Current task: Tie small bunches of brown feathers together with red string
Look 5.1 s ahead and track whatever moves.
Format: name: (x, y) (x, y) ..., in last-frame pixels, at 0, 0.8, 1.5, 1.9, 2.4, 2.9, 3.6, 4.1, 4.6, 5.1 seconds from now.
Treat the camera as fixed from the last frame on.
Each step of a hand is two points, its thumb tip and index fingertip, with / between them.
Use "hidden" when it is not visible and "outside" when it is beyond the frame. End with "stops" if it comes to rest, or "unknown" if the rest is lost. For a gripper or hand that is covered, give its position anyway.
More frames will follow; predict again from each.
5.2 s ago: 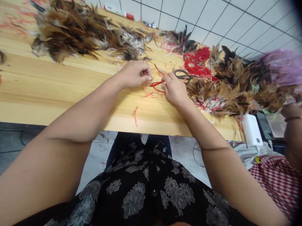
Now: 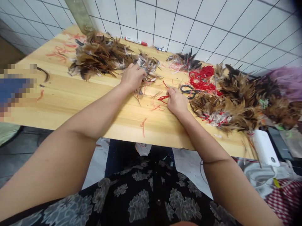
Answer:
small bunch of brown and grey feathers: hidden (151, 83) (157, 73) (160, 72) (160, 72) (156, 74) (153, 75) (151, 78) (158, 75) (158, 75)
left hand: (145, 76)/(145, 78) (150, 78)/(152, 80) (148, 70)/(145, 66) (146, 77)/(146, 78) (144, 74)/(147, 76) (151, 78)/(148, 78) (149, 69)/(144, 72) (150, 75)/(148, 72) (156, 82)/(150, 85) (154, 86)/(150, 87)
right hand: (172, 96)/(166, 94) (140, 81)/(151, 88) (150, 74)/(155, 83) (154, 75)/(155, 84) (153, 77)/(153, 85) (151, 77)/(152, 85) (145, 77)/(151, 86) (141, 81)/(152, 88) (148, 77)/(156, 85) (148, 77)/(155, 85)

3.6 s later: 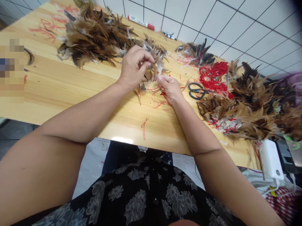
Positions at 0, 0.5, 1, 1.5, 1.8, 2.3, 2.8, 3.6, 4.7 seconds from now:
small bunch of brown and grey feathers: (159, 68) (157, 71) (166, 68) (165, 69) (166, 67) (164, 69) (161, 70) (162, 70) (155, 68)
left hand: (156, 59)/(149, 63) (156, 68)/(154, 64) (162, 77)/(155, 80) (159, 81)/(154, 82) (159, 80)/(152, 80) (156, 78)/(152, 78) (153, 80)/(153, 83) (154, 81)/(155, 83) (171, 69)/(150, 73)
right hand: (149, 69)/(155, 80) (145, 75)/(157, 83) (153, 69)/(161, 79) (153, 69)/(160, 80) (154, 71)/(160, 80) (154, 76)/(158, 82) (153, 78)/(156, 81) (154, 77)/(157, 82) (146, 75)/(153, 82)

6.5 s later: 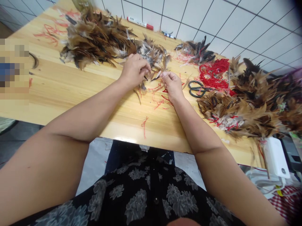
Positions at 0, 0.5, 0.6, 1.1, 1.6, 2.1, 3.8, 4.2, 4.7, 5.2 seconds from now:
small bunch of brown and grey feathers: (164, 64) (159, 67) (159, 67) (161, 70) (163, 68) (160, 68) (160, 69) (170, 65) (170, 67) (168, 65)
left hand: (147, 73)/(148, 71) (152, 71)/(155, 72) (151, 70)/(155, 73) (157, 73)/(158, 75) (156, 77)/(155, 75) (156, 77)/(154, 76) (154, 79)/(155, 76) (149, 76)/(151, 73) (151, 77)/(152, 78) (151, 79)/(150, 76)
right hand: (157, 63)/(160, 77) (149, 69)/(155, 80) (148, 70)/(154, 79) (145, 70)/(160, 81) (148, 68)/(160, 81) (147, 73)/(159, 82) (154, 77)/(156, 83) (160, 70)/(164, 80) stops

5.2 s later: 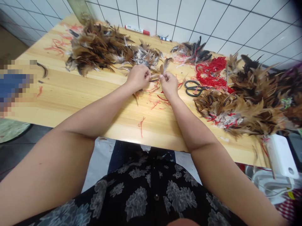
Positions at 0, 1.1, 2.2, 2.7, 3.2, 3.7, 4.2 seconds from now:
small bunch of brown and grey feathers: (164, 67) (156, 70) (154, 71) (149, 71) (150, 70) (160, 65) (154, 68)
right hand: (157, 72)/(161, 81) (148, 79)/(153, 86) (151, 80)/(151, 84) (145, 77)/(150, 81) (143, 81)/(148, 84) (151, 69)/(156, 81) (145, 75)/(153, 84)

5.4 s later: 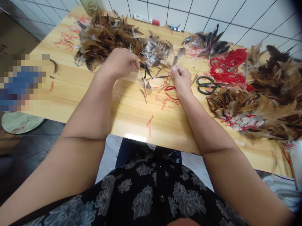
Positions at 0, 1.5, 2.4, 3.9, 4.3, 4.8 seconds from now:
small bunch of brown and grey feathers: (176, 59) (169, 61) (165, 63) (180, 54) (177, 55) (167, 60)
left hand: (132, 69)/(138, 68) (149, 66)/(147, 63) (161, 71)/(153, 70) (159, 66)/(161, 65) (155, 54)/(148, 57) (164, 63)/(153, 63)
right hand: (170, 61)/(167, 73) (160, 67)/(163, 76) (155, 67)/(159, 77) (173, 56)/(171, 70) (165, 60)/(166, 72) (159, 66)/(162, 77)

